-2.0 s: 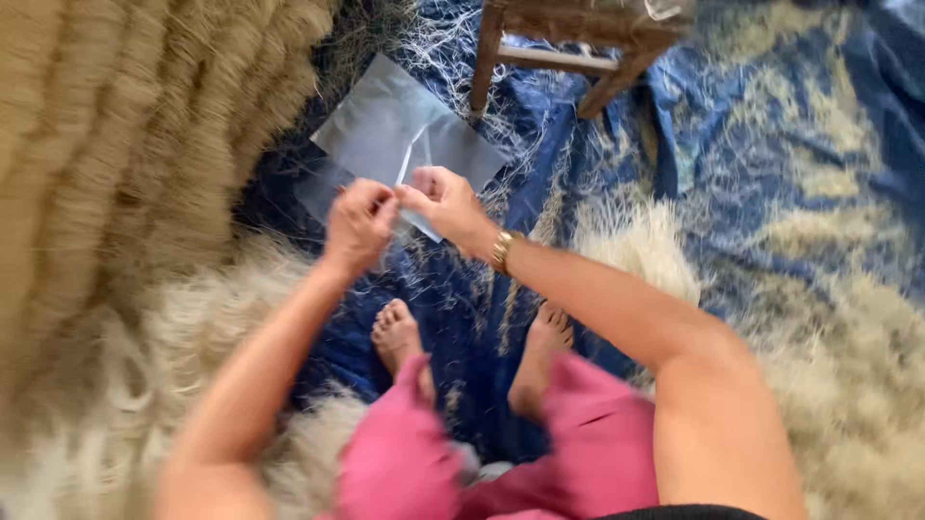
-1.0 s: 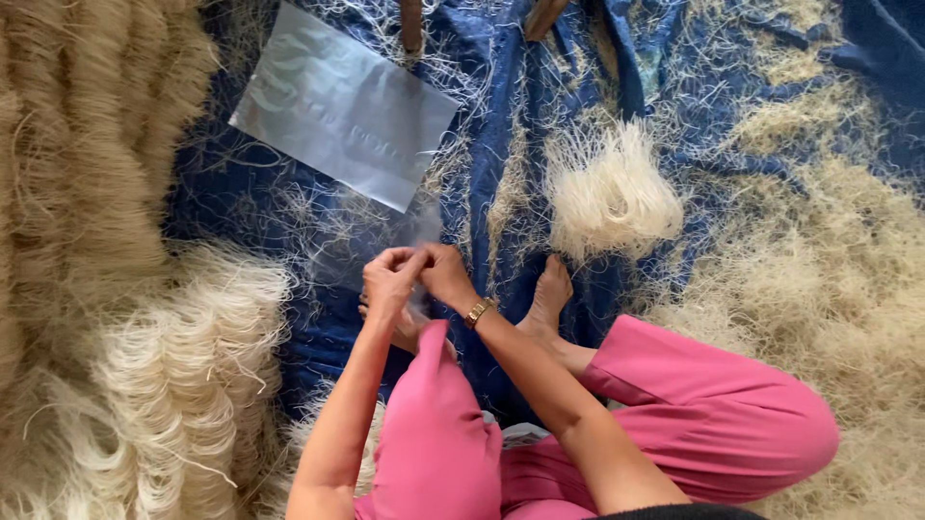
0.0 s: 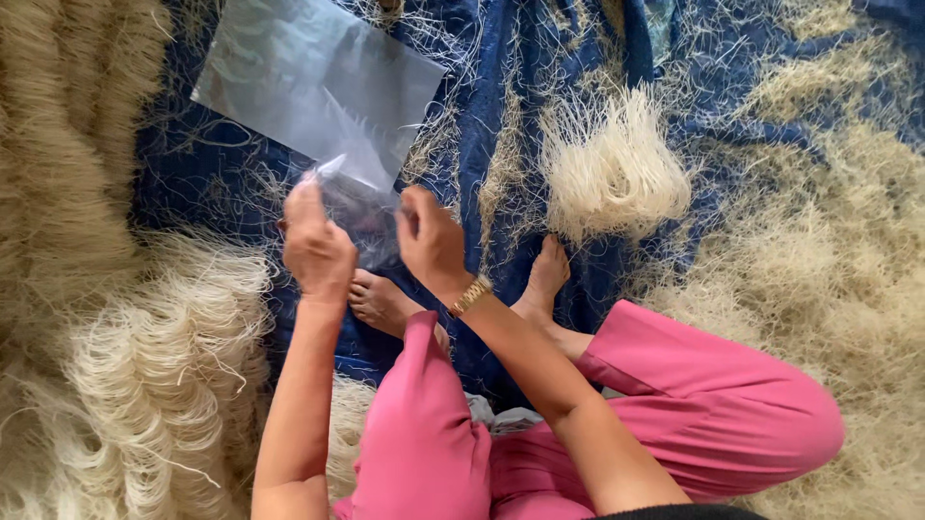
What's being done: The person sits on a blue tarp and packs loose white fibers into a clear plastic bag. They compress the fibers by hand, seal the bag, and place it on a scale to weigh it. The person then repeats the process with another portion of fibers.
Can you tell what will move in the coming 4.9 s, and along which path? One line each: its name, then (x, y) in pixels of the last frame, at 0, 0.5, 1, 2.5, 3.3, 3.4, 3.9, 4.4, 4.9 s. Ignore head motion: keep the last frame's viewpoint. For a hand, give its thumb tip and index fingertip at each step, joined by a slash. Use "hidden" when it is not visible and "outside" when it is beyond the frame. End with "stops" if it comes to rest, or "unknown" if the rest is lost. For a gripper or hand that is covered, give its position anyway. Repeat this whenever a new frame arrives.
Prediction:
clear plastic bag: (354, 173) (349, 123) (362, 144) (359, 180) stops
bundle of white fibers: (614, 170) (614, 170) (614, 170) (592, 199) (583, 228) (593, 222) (571, 213) (582, 182) (532, 224)
left hand: (327, 227)/(315, 188) (363, 223)/(375, 209) (400, 236)/(411, 197) (623, 229)/(584, 183) (617, 252)/(582, 215) (622, 245)/(585, 196) (561, 194)/(579, 179) (599, 224)/(577, 191) (550, 234)/(505, 225)
right hand: (399, 220)/(405, 201) (389, 210)/(373, 193) (444, 251)/(436, 242) (618, 180)/(628, 168) (587, 238)/(597, 209) (592, 243)/(605, 208) (562, 224)/(567, 185) (595, 230)/(599, 179) (540, 225)/(549, 210)

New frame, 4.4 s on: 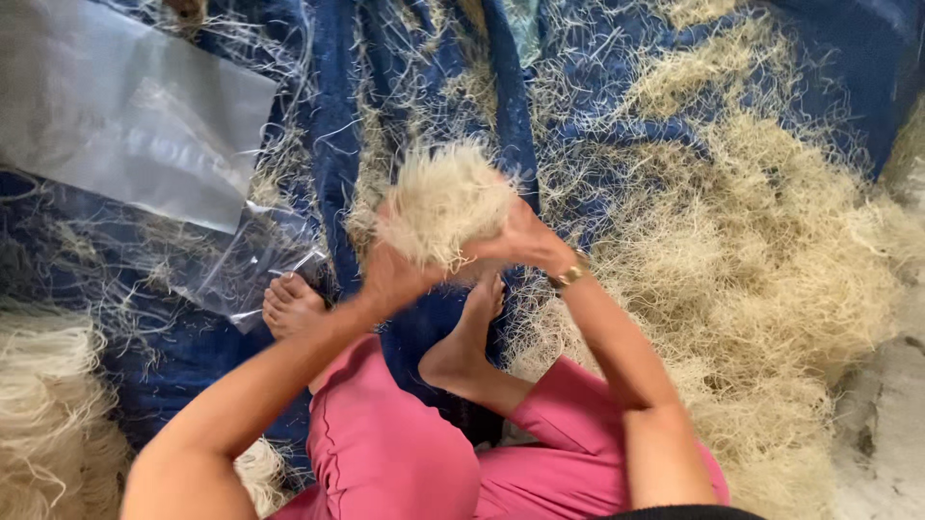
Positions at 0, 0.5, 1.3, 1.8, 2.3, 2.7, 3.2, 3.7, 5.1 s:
bundle of white fibers: (445, 207) (396, 255) (397, 255) (408, 277) (392, 264) (383, 266) (397, 267) (399, 264) (308, 339)
left hand: (458, 260)/(436, 221) (408, 274)/(369, 258) (366, 256)/(354, 265) (430, 144)/(414, 190) (375, 305)/(378, 333) (382, 319)/(325, 267) (407, 327)/(383, 276) (412, 322)/(368, 273) (258, 386)/(270, 361)
right hand: (455, 266)/(462, 203) (403, 259)/(416, 238) (359, 303)/(422, 214) (392, 274)/(421, 225) (368, 297)/(427, 220) (358, 298)/(423, 221) (372, 310)/(416, 226) (378, 303)/(437, 209) (316, 378)/(321, 298)

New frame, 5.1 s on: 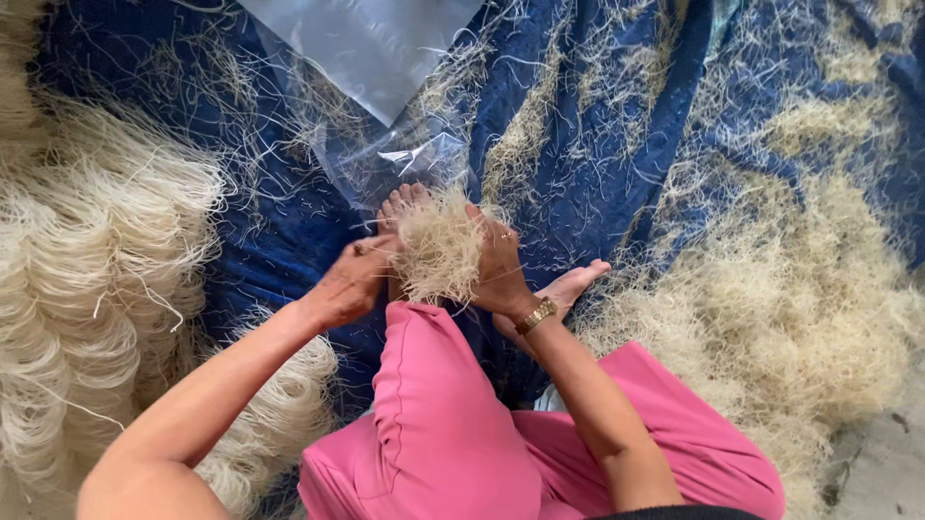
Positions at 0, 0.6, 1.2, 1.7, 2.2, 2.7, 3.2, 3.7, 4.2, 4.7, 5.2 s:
clear plastic bag: (369, 101) (374, 107) (374, 96) (364, 84) (362, 83) (351, 93) (333, 90) (323, 97) (335, 104) (352, 107) (343, 120)
bundle of white fibers: (441, 248) (434, 247) (421, 232) (418, 217) (414, 223) (414, 223) (427, 220) (445, 219) (435, 215) (427, 208) (425, 211)
left hand: (395, 276)/(411, 256) (387, 193)/(405, 180) (367, 181)/(422, 155) (369, 174)/(392, 164) (394, 180)/(388, 151) (381, 181)/(380, 188) (400, 178)/(393, 184) (395, 186)/(399, 194) (404, 178)/(404, 181) (345, 174)/(337, 175) (355, 202)/(359, 206)
right hand: (438, 287)/(471, 212) (439, 288)/(460, 218) (408, 274)/(414, 197) (410, 257)/(426, 165) (410, 260)/(412, 161) (405, 254)/(415, 189) (410, 245)/(427, 180) (362, 260)/(431, 171) (387, 260)/(417, 178) (397, 239)/(428, 172) (398, 241)/(430, 165)

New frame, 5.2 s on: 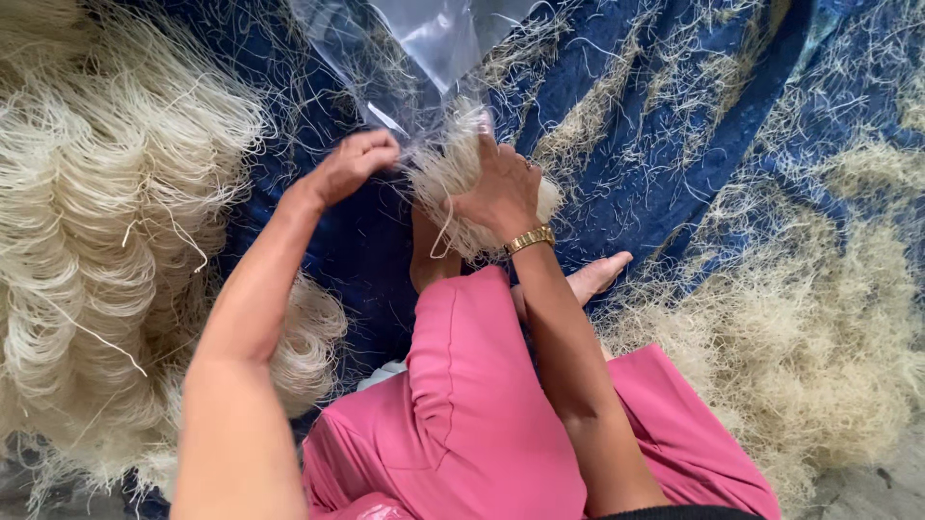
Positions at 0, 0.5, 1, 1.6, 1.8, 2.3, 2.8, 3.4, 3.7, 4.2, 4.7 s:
clear plastic bag: (397, 72) (393, 80) (394, 75) (380, 91) (386, 91) (383, 90) (375, 94) (368, 91) (369, 94) (365, 78) (364, 74)
bundle of white fibers: (470, 185) (474, 184) (479, 182) (476, 182) (476, 182) (478, 188) (483, 189) (479, 189) (479, 188) (468, 166) (468, 166)
left hand: (398, 163)/(401, 167) (425, 190)/(419, 182) (432, 182)/(423, 186) (428, 195)/(424, 193) (431, 213)/(429, 212) (462, 208)/(435, 199) (436, 184)/(436, 185) (449, 226)/(432, 212) (447, 223)/(428, 211) (433, 214)/(423, 188) (422, 192)/(406, 164)
right hand: (437, 211)/(483, 137) (450, 200)/(492, 130) (428, 193)/(473, 142) (445, 201)/(468, 150) (443, 193)/(479, 131) (456, 205)/(476, 127) (435, 185)/(473, 122) (455, 199)/(472, 146) (533, 176)/(561, 157) (514, 165)/(546, 133) (471, 217)/(525, 160)

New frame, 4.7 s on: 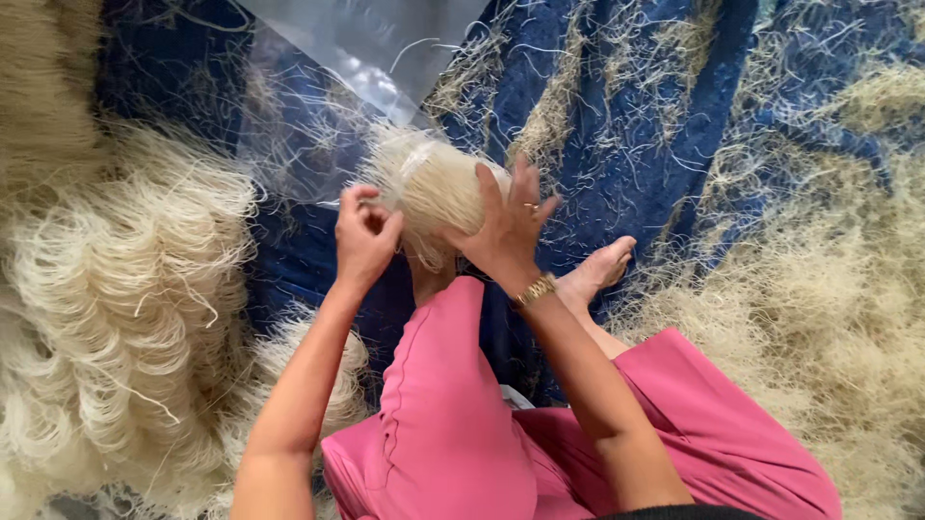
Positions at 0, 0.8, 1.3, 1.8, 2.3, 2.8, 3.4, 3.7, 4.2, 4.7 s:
clear plastic bag: (330, 127) (346, 145) (338, 133) (329, 130) (261, 146) (335, 134) (336, 134) (336, 139) (334, 142) (320, 152)
bundle of white fibers: (437, 188) (436, 179) (434, 190) (427, 185) (395, 154) (406, 164) (399, 153) (405, 156) (396, 157) (387, 172)
left hand: (396, 221)/(377, 198) (431, 235)/(421, 221) (460, 260)/(419, 221) (435, 220)/(417, 224) (422, 250)/(400, 228) (349, 226)/(364, 226) (375, 179)/(371, 181) (370, 206)/(374, 192) (411, 207)/(376, 226) (362, 162)/(357, 158)
right hand: (442, 235)/(478, 172) (438, 224)/(446, 210) (501, 193)/(526, 170) (455, 208)/(510, 174) (414, 228)/(487, 159) (417, 275)/(419, 252) (397, 212)/(386, 181) (391, 205)/(391, 178) (400, 200)/(459, 85) (383, 244)/(388, 160)

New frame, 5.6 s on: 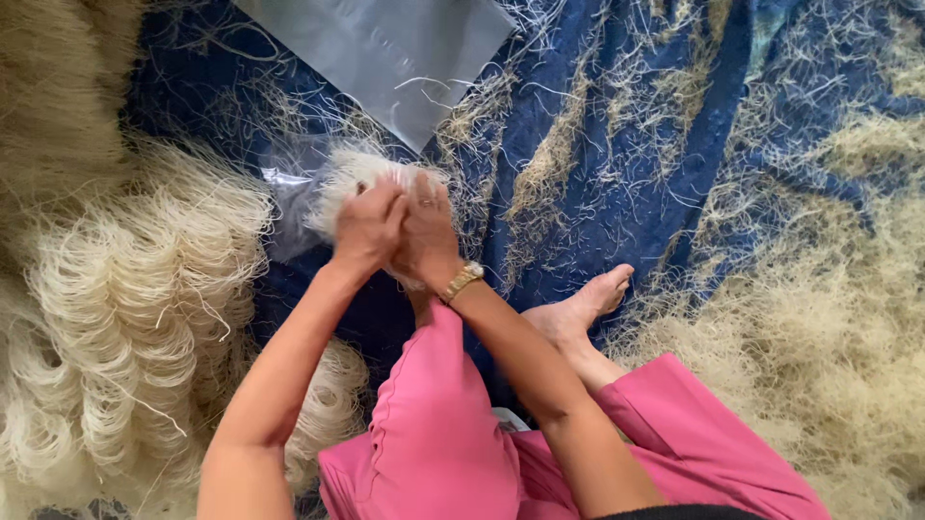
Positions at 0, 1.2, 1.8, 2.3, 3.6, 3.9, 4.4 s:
clear plastic bag: (330, 195) (351, 162) (350, 162) (366, 160) (376, 156) (375, 155) (401, 146)
bundle of white fibers: (379, 202) (381, 196) (385, 205) (407, 198) (401, 198) (398, 189) (419, 195)
left hand: (406, 202)/(404, 209) (438, 216)/(436, 220) (368, 230)/(375, 228) (382, 231)/(381, 227) (466, 263)/(467, 240) (459, 247)/(463, 236) (422, 240)/(413, 213)
right hand: (384, 258)/(390, 202) (432, 242)/(434, 199) (424, 234)/(434, 214) (462, 201)/(463, 195) (437, 206)/(439, 204) (447, 231)/(451, 232) (458, 224)/(458, 228)

